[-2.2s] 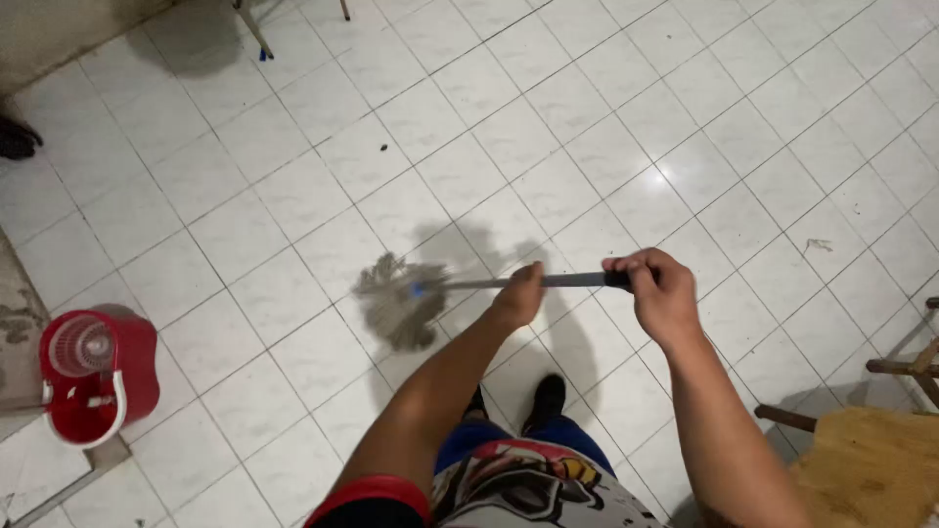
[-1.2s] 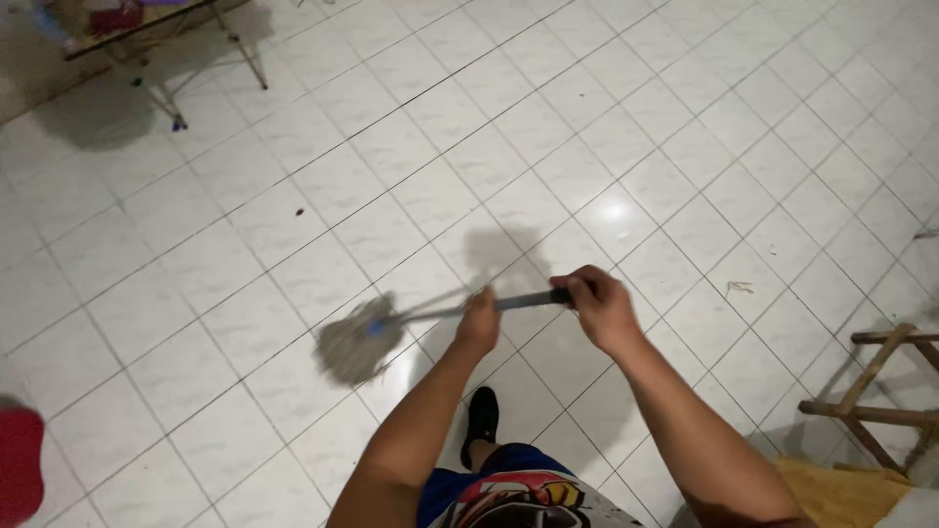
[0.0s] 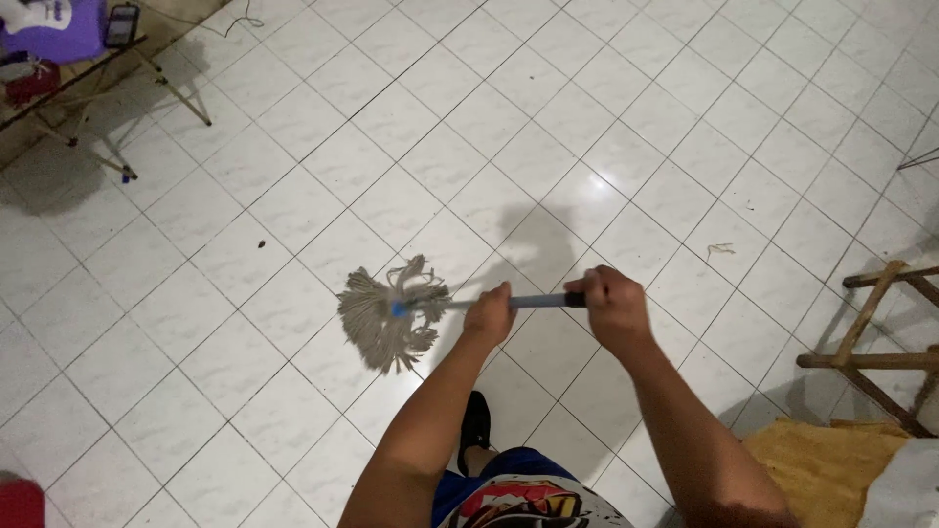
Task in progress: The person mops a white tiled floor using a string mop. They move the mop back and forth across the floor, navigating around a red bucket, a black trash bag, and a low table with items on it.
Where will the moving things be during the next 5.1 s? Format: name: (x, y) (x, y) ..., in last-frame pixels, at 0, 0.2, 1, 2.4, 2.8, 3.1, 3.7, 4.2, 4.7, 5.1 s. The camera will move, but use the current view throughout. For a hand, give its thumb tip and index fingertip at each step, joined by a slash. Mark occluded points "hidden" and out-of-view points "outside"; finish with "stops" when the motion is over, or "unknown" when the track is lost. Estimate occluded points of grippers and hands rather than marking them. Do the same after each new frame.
string mop with gray handle: (399, 309) (350, 378) (394, 338) outside (241, 522) outside (340, 461) outside (375, 485) outside
left hand: (514, 308)/(507, 305) (475, 337)/(466, 321) (496, 316)/(489, 312) (347, 503)/(348, 499) (382, 454)/(378, 455) (356, 486)/(355, 480) (472, 403)/(466, 403) (438, 475)/(420, 460) (496, 419)/(489, 420) (447, 462)/(433, 453)
right hand: (584, 270)/(570, 289) (544, 288)/(527, 305) (547, 278)/(537, 303) (373, 500)/(369, 506) outside (364, 509)/(362, 515) (507, 452)/(514, 457) (471, 492)/(464, 487) (546, 502)/(551, 500) (482, 513)/(483, 507)

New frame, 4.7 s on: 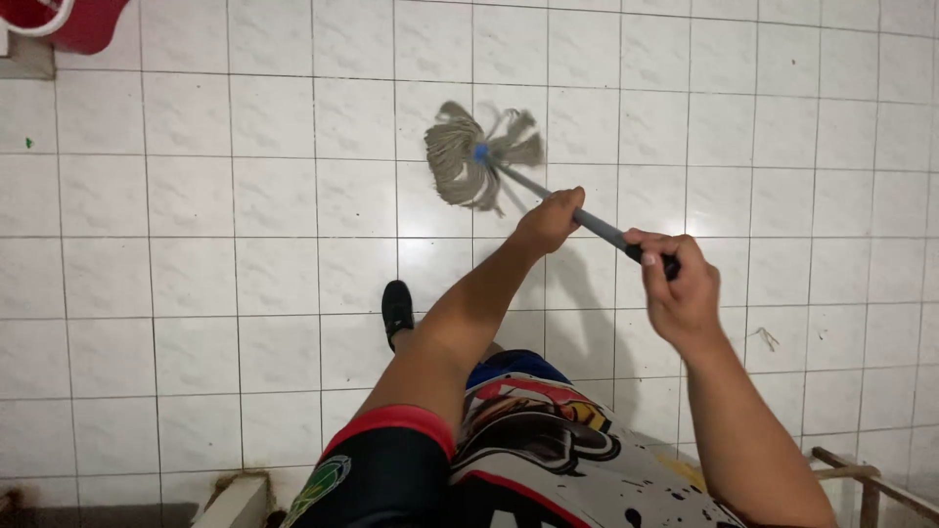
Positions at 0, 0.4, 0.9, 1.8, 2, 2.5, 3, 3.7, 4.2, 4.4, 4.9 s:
string mop with gray handle: (481, 153) (328, 198) (408, 146) (348, 150) (324, 140) (202, 189) (435, 108) (411, 128) (369, 130) (389, 125) (465, 61)
left hand: (579, 219)/(574, 214) (482, 233)/(478, 218) (524, 232)/(520, 222) (488, 234)/(488, 215) (460, 229)/(455, 217) (391, 234)/(389, 216) (545, 198)/(542, 187) (572, 169)/(567, 146) (518, 171)/(518, 168) (546, 171)/(538, 169) (597, 131)/(592, 132)
right hand: (646, 247)/(645, 252) (559, 232)/(557, 233) (572, 262)/(566, 268) (502, 247)/(496, 251) (456, 246)/(449, 252) (436, 225)/(430, 219) (603, 197)/(598, 199) (686, 129)/(672, 134) (621, 151)/(613, 156) (667, 142)/(654, 148) (720, 97)/(712, 101)

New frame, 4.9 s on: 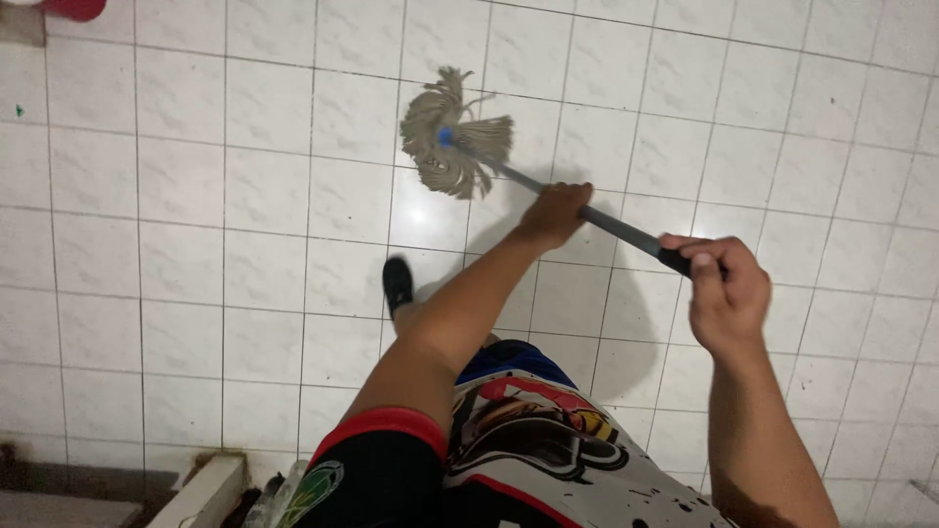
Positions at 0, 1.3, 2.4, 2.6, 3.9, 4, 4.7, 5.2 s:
string mop with gray handle: (446, 136) outside outside outside outside outside outside outside
left hand: (586, 210)/(580, 211) (411, 98)/(413, 93) (424, 37)/(421, 25) outside outside outside outside outside
right hand: (699, 252)/(690, 254) (455, 25)/(444, 31) outside outside outside outside outside outside

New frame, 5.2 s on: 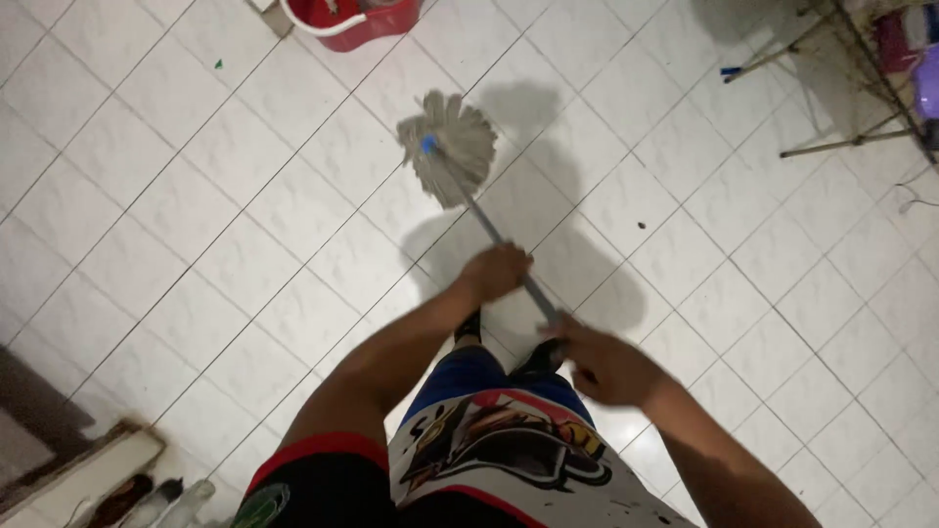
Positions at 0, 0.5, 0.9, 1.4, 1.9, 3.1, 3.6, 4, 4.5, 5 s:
string mop with gray handle: (430, 145) (422, 112) (410, 116) (421, 139) (352, 98) (351, 165) (294, 105) (308, 118) (218, 122) (177, 147)
left hand: (528, 274)/(522, 269) (553, 269)/(541, 248) (515, 260)/(510, 263) (562, 287)/(547, 281) (470, 223)/(473, 215) (523, 274)/(513, 277) (479, 203)/(469, 177) (513, 180)/(505, 189) (425, 171)/(415, 157) (411, 206)/(403, 217)
right hand: (569, 372)/(554, 356) (589, 354)/(581, 313) (563, 338)/(547, 303) (616, 370)/(599, 332) (501, 291)/(495, 265) (569, 351)/(559, 311) (499, 234)/(480, 205) (557, 205)/(520, 180) (446, 190)/(416, 170) (415, 226)/(391, 197)

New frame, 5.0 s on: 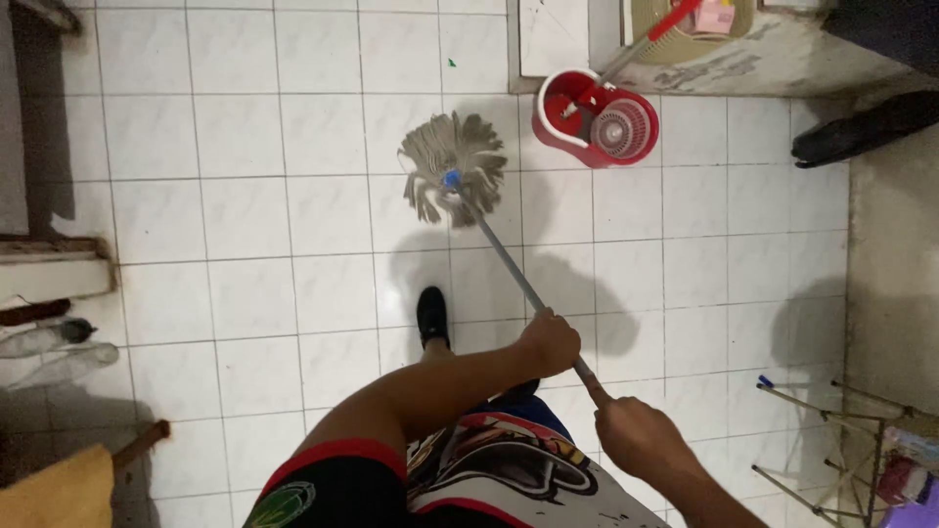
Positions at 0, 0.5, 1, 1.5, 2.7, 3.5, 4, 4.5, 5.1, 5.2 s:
string mop with gray handle: (452, 179) (389, 37) (411, 114) outside outside outside outside outside outside outside
left hand: (565, 356)/(551, 356) (470, 227)/(470, 211) (529, 304)/(523, 301) (476, 151)/(480, 130) (490, 140)/(486, 106) (428, 87)/(428, 87) (427, 9)/outside (506, 52)/(513, 47) (539, 50)/(535, 44) (524, 48)/(518, 45)
right hand: (603, 418)/(590, 371) (481, 257)/(473, 220) (547, 349)/(539, 297) (503, 177)/(494, 148) (498, 130)/(496, 104) (417, 66)/(429, 51) outside (510, 5)/outside (546, 23)/outside (529, 30)/(552, 12)

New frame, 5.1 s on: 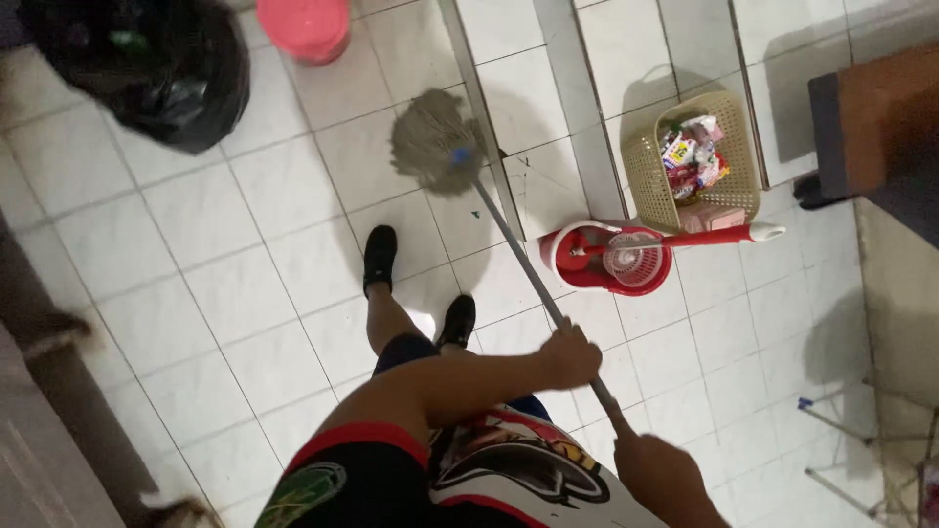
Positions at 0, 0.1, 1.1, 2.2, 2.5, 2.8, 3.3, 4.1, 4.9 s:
string mop with gray handle: (459, 155) (460, 142) (459, 80) (509, 199) (507, 169) (503, 117) (503, 148) (478, 100) outside
left hand: (587, 370)/(579, 356) (571, 367)/(562, 356) (507, 336)/(503, 335) (564, 445)/(558, 435) (563, 378)/(551, 373) (536, 323)/(534, 313) (536, 387)/(537, 368) (518, 365)/(524, 359) (469, 179)/(469, 172)
right hand: (618, 448)/(618, 390) (599, 440)/(608, 391) (518, 405)/(531, 360) (591, 526)/(595, 476) (582, 450)/(586, 411) (568, 398)/(571, 369) (554, 460)/(563, 432) (532, 433)/(545, 407) (470, 226)/(481, 212)

